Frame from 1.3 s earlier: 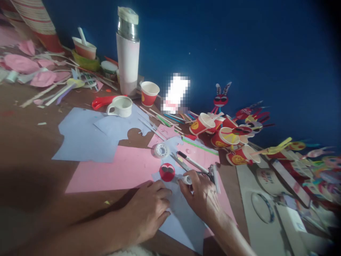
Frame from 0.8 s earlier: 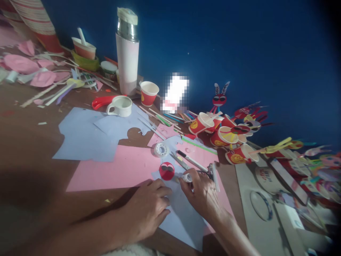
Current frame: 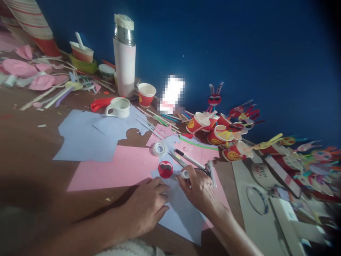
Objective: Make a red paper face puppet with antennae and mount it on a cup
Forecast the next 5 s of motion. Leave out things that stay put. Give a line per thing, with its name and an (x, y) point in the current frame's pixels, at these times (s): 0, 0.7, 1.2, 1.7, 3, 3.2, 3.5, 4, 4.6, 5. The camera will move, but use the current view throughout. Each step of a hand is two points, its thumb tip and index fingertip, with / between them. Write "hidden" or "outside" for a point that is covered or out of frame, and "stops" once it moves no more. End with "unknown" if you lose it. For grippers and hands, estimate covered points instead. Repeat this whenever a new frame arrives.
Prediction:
white glue stick: (183, 174) (204, 178) (201, 192) (205, 191) (176, 178) (181, 185) (176, 180) (179, 178) stops
small yellow paper cutout: hidden (187, 179) (177, 188) (173, 186) hidden hidden hidden hidden hidden hidden
left hand: (167, 207)/(167, 210) (167, 205)/(168, 208) (176, 192)/(174, 190) (173, 186)/(169, 189) (177, 187)/(176, 190) (179, 193)/(181, 196) (177, 190)/(178, 192) (178, 185)/(177, 187) (175, 180)/(175, 183) (176, 183)/(175, 186)
right hand: (180, 174)/(183, 176) (202, 174)/(202, 179) (200, 189)/(195, 186) (203, 190)/(197, 184) (176, 192)/(174, 196) (188, 184)/(168, 202) (186, 179)/(169, 199) (181, 188)/(176, 191) (180, 189)/(174, 190) (182, 186)/(172, 200)

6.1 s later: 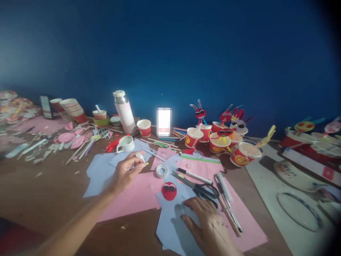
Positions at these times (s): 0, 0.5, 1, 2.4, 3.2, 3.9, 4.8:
white glue stick: (140, 158) (146, 160) stops
small yellow paper cutout: (147, 164) (152, 169) (153, 169) (165, 194) (168, 197) hidden (174, 199)
left hand: (145, 164)/(145, 167) (150, 167)/(151, 170) (150, 168)/(151, 171) (163, 193)/(163, 197) (169, 199)/(170, 200) (167, 206)/(181, 197) (172, 199)/(171, 205)
right hand: (184, 215)/(183, 210) (193, 214)/(190, 209) (196, 214)/(192, 209) (178, 208)/(172, 207) (174, 205)/(168, 202) (178, 199)/(175, 199) (178, 195)/(176, 203)

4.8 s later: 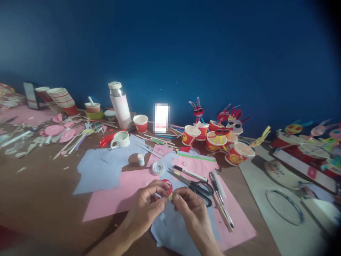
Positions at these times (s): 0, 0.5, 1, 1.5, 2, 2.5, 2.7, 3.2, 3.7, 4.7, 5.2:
small yellow paper cutout: (170, 197) (168, 212) (169, 196) (164, 192) (164, 192) (164, 193) (164, 193) (165, 193) (164, 193) hidden hidden
left hand: (168, 197)/(167, 203) (161, 211)/(164, 213) (153, 194)/(160, 195) (154, 200)/(157, 205) (154, 200)/(156, 206) (154, 200)/(155, 207) (153, 200)/(154, 207) (153, 202)/(154, 208) (154, 204)/(155, 209) (154, 209)/(156, 212) (156, 207)/(157, 211)
right hand: (175, 193)/(172, 201) (174, 209)/(172, 214) (173, 195)/(173, 202) (168, 189)/(166, 196) (168, 189)/(166, 196) (167, 189)/(167, 196) (166, 189)/(167, 197) stops

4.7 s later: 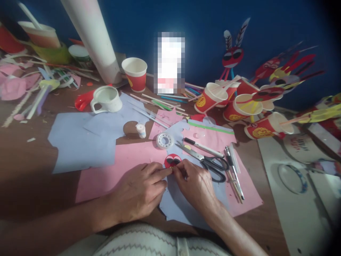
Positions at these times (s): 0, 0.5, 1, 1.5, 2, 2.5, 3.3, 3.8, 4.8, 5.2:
left hand: (161, 188)/(163, 191) (164, 187)/(164, 190) (163, 187)/(164, 190) (164, 186)/(165, 189) (162, 187)/(165, 187) (161, 184)/(163, 188) (162, 185)/(164, 186) (161, 178)/(167, 179) (167, 168)/(172, 173) (166, 168)/(174, 171)
right hand: (176, 167)/(178, 174) (176, 168)/(178, 173) (187, 167)/(187, 169) (187, 180)/(174, 171) (187, 179)/(175, 171) (189, 177)/(175, 170) (184, 178)/(172, 173) (185, 177)/(172, 172) (185, 178)/(175, 173) (182, 178)/(175, 175)

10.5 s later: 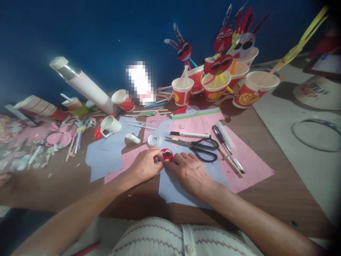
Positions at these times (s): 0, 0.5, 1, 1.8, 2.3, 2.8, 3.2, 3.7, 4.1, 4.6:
left hand: (161, 162)/(161, 163) (160, 162)/(162, 163) (156, 161)/(165, 159) (155, 168)/(164, 161) (157, 167)/(165, 159) (149, 168)/(160, 161) stops
right hand: (174, 166)/(167, 164) (174, 166)/(167, 164) (174, 166)/(168, 166) (174, 168)/(166, 165) (174, 166)/(167, 165) (178, 165)/(166, 161) (176, 166)/(163, 162) (175, 164)/(161, 160) (180, 169)/(166, 163) (179, 169)/(168, 164)

